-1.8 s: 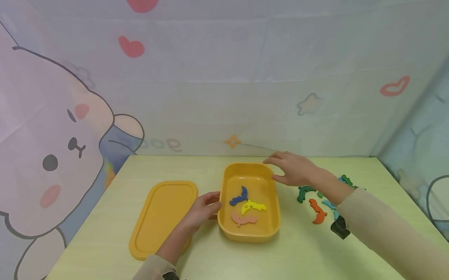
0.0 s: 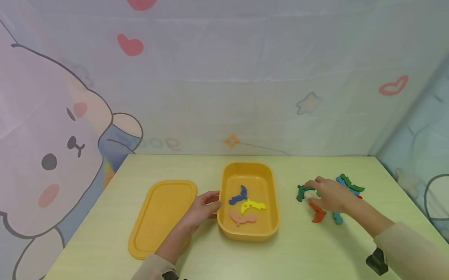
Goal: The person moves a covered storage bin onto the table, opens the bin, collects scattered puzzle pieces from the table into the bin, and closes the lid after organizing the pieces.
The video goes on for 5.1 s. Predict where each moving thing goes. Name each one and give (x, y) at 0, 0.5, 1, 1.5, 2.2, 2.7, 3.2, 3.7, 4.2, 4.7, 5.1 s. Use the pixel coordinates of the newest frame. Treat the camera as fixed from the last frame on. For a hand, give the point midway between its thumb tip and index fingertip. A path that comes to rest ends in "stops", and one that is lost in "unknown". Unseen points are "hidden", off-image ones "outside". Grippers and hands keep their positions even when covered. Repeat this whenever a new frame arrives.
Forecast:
orange puzzle piece: (319, 212) (316, 209) (316, 208) (316, 208) (314, 207) (315, 205) (312, 198) (310, 191) (300, 179) (288, 174) (278, 174)
right hand: (300, 190) (303, 200) (304, 201) (304, 202) (303, 202) (303, 200) (302, 195) (299, 186) (289, 176) (279, 172) (268, 171)

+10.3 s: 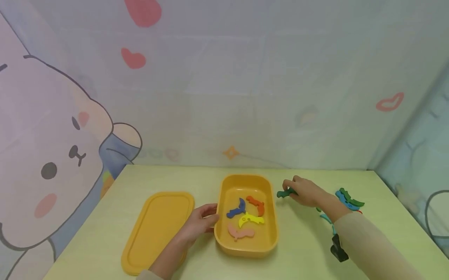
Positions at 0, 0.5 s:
dark green puzzle piece: (288, 192) (279, 186)
right hand: (283, 190) (273, 185)

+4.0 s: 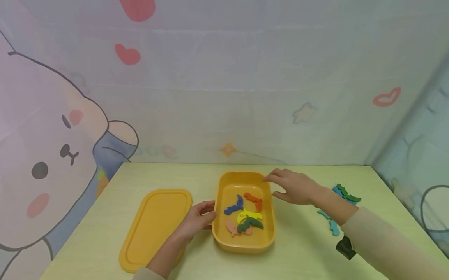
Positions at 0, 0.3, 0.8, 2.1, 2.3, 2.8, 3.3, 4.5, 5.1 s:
light blue puzzle piece: (331, 221) (331, 221) (331, 221) (331, 221) (331, 221) (328, 219) (327, 216) (320, 210) (308, 196)
right hand: (264, 186) (274, 182) (288, 185) (310, 206) (311, 207) (315, 211) (315, 212) (311, 206) (298, 192)

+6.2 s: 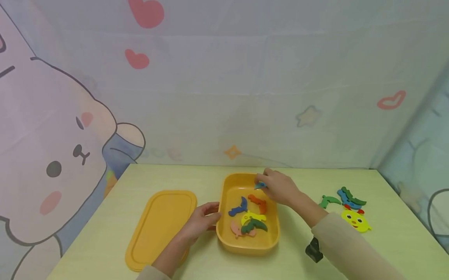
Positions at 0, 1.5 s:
light blue puzzle piece: (262, 186) (251, 203)
right hand: (254, 185) (245, 185)

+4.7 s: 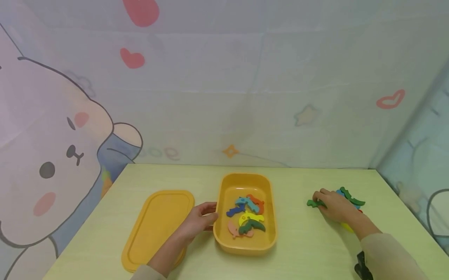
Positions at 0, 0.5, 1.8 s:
light green puzzle piece: (318, 203) (312, 197) (260, 181)
right hand: (309, 201) (305, 195) (256, 180)

